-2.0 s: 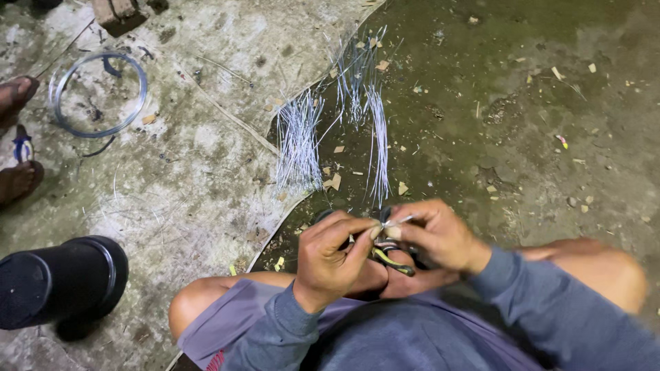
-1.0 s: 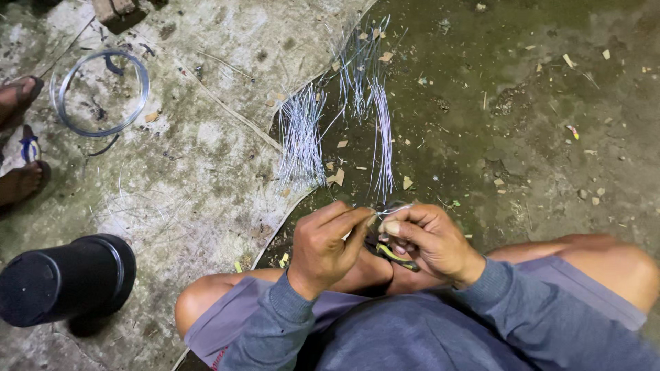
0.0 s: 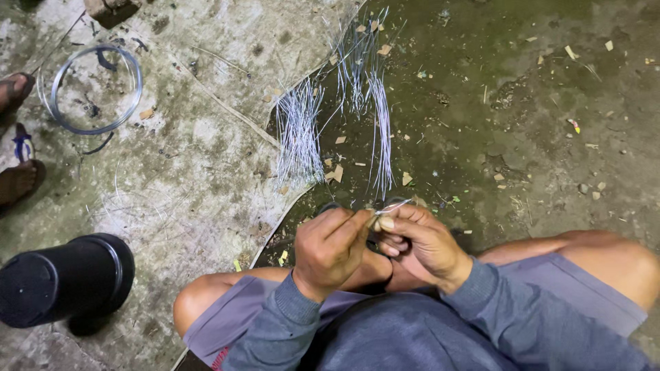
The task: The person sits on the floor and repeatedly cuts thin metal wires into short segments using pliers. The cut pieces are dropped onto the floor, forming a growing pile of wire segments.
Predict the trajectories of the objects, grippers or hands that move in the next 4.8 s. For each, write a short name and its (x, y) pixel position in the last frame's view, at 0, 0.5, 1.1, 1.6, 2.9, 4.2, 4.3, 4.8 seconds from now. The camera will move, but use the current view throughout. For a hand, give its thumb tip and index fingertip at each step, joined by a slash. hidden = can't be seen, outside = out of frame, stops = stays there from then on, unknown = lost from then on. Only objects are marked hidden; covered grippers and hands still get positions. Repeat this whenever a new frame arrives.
pliers with yellow-green handles: (390, 250) (390, 250) (390, 250) (390, 250) (390, 250) (377, 248) (378, 246) (382, 238)
small bunch of long metal wires: (390, 208) (389, 203) (415, 240) (390, 235) (293, 250) (417, 173) (414, 157) (416, 147)
left hand: (366, 223)/(368, 211) (366, 218)/(368, 210) (381, 248)/(386, 239) (381, 239)/(378, 234) (384, 243)/(381, 239) (345, 224)/(346, 215) (340, 224)/(345, 215) (358, 241)/(360, 231)
right hand: (390, 223)/(382, 229) (389, 231)/(389, 218) (390, 212)/(388, 220) (397, 229)/(398, 229) (402, 242)/(404, 235) (392, 259)/(389, 236) (396, 253)/(391, 236) (391, 243)/(393, 227)

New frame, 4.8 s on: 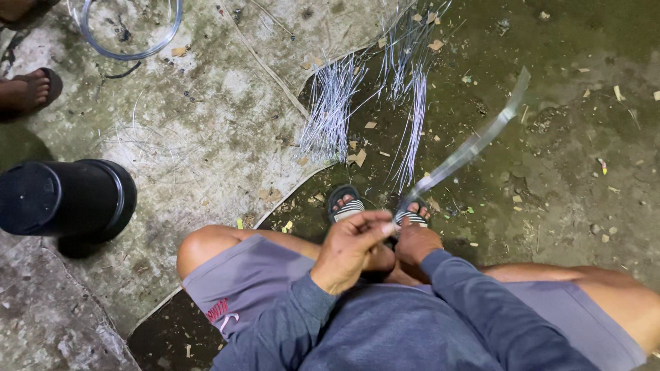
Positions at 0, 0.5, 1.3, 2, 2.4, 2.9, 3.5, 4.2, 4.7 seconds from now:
pliers with yellow-green handles: (404, 233) (422, 222) (420, 235) (426, 251) (437, 269) (435, 266) (427, 263) stops
small bunch of long metal wires: (469, 150) (438, 112) (434, 132) (461, 144) (496, 172) (497, 166) (471, 161) (461, 157) (462, 152)
left hand: (385, 231)/(388, 221) (366, 207)/(364, 197) (371, 210)/(369, 198) (373, 223)/(375, 218) (382, 237)/(388, 250) (384, 239)/(392, 245) (381, 235)/(383, 239) (379, 228)/(386, 238) (381, 227)/(392, 235)
right hand: (402, 240)/(407, 224) (419, 251)/(418, 253) (424, 264)/(426, 253) (435, 275)/(433, 263) (442, 281)/(435, 272) (432, 284)/(427, 271) (427, 290)/(417, 267) (427, 287)/(424, 276) (427, 283)/(424, 271)

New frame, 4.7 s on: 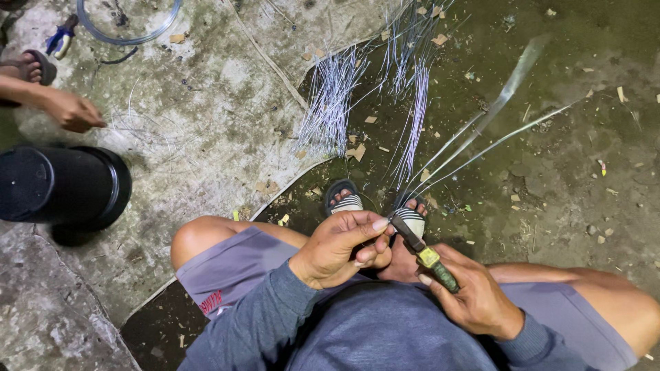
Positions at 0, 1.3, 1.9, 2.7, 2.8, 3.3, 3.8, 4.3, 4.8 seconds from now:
pliers with yellow-green handles: (427, 257) (416, 227) (418, 232) (441, 221) (435, 234) (419, 243) (424, 247) stops
small bunch of long metal wires: (464, 149) (433, 119) (432, 124) (423, 121) (417, 134) (435, 133) (454, 144) (462, 142) (491, 142)
left hand: (379, 223)/(390, 231) (386, 223)/(385, 213) (386, 228)/(388, 221) (373, 207)/(371, 194) (374, 209)/(372, 195) (372, 215)/(373, 195) (374, 224)/(374, 204) (378, 220)/(379, 211) (381, 220)/(390, 225)
right hand: (423, 281)/(421, 269) (435, 252)/(434, 223) (441, 260)/(438, 238) (432, 254)/(427, 243) (429, 261)/(423, 252) (422, 274)/(418, 265) (424, 280)/(412, 255) (420, 278)/(416, 255) (423, 272)/(419, 261)

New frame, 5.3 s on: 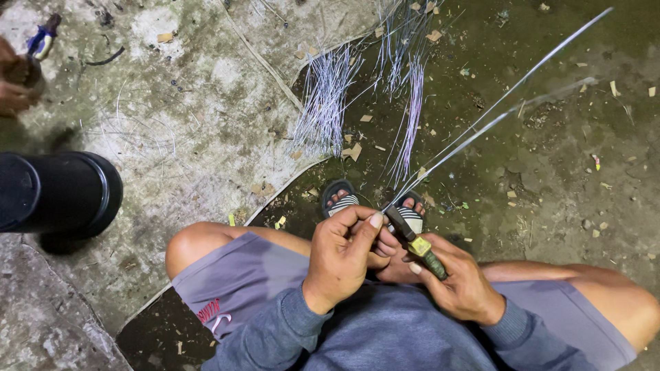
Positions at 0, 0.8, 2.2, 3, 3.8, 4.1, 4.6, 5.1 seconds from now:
pliers with yellow-green handles: (419, 246) (420, 248) hidden (387, 239) stops
small bunch of long metal wires: (477, 133) (469, 135) (443, 129) (476, 155) (409, 168) (388, 185) (401, 56) hidden
left hand: (377, 218)/(389, 224) (374, 221)/(387, 226) (373, 222)/(387, 214) (375, 236)/(384, 247) (370, 227)/(375, 233) (373, 214)/(375, 211) (353, 204)/(347, 199) (298, 161)/(286, 153)
right hand: (415, 268)/(410, 256) (414, 271)/(407, 252) (392, 244)/(392, 221) (392, 227)/(384, 223) (386, 201)/(377, 211) (385, 183)/(383, 189) (403, 92)/(412, 90) (379, 179)/(382, 187)

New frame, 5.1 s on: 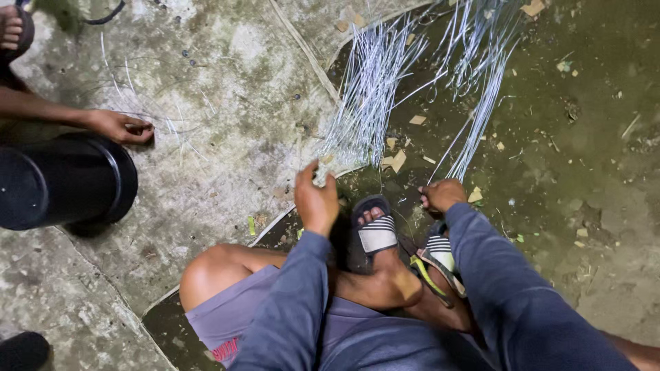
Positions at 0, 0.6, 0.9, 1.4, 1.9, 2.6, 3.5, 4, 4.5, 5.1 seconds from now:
metal wire bunch with looped end: (443, 163) hidden hidden hidden hidden (393, 319) (506, 313) (517, 306) (535, 289) (578, 238)
left hand: (332, 177)/(317, 164) (317, 175)/(316, 169) (322, 175)/(321, 174) (332, 179)/(330, 171) (337, 249)/(333, 236) outside/(376, 370) (490, 352)/(504, 324) (498, 346)/(507, 335) (501, 327)/(505, 320) (480, 294)/(496, 308)
right hand: (421, 188)/(423, 197) (411, 235)/(410, 231) (419, 276)/(411, 270) (454, 322)/(447, 310) (425, 313)/(421, 303) (406, 295)/(406, 280) (536, 293)/(521, 280) (545, 290)/(531, 280) (512, 294)/(501, 289) (658, 184)/(646, 190)

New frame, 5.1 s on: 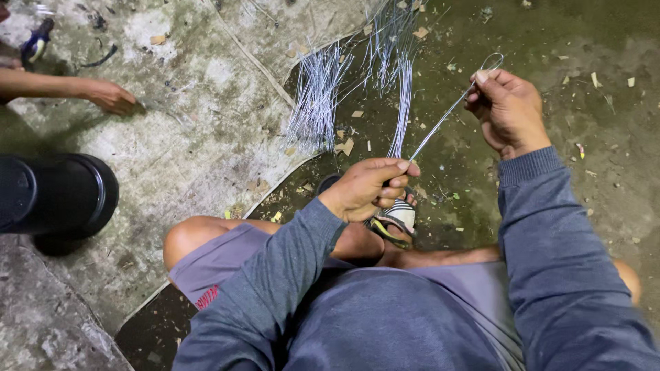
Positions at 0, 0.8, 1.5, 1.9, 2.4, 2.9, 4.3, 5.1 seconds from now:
metal wire bunch with looped end: (449, 113) (448, 97) (444, 155) (454, 158) (446, 169) (442, 168) (425, 170) (418, 178)
left hand: (402, 166)/(415, 175) (390, 168)/(397, 181) (387, 194)/(391, 203) (428, 181)/(430, 185) (420, 183)/(423, 174) (420, 184)/(425, 172) (407, 177)/(407, 169) (399, 187)/(401, 180)
right hand: (482, 75)/(478, 81) (454, 130)/(447, 112) (477, 138)/(470, 137) (440, 168)/(434, 169) (428, 175)/(425, 178) (435, 177)/(426, 185) (415, 199)/(417, 186) (423, 207)/(418, 195)

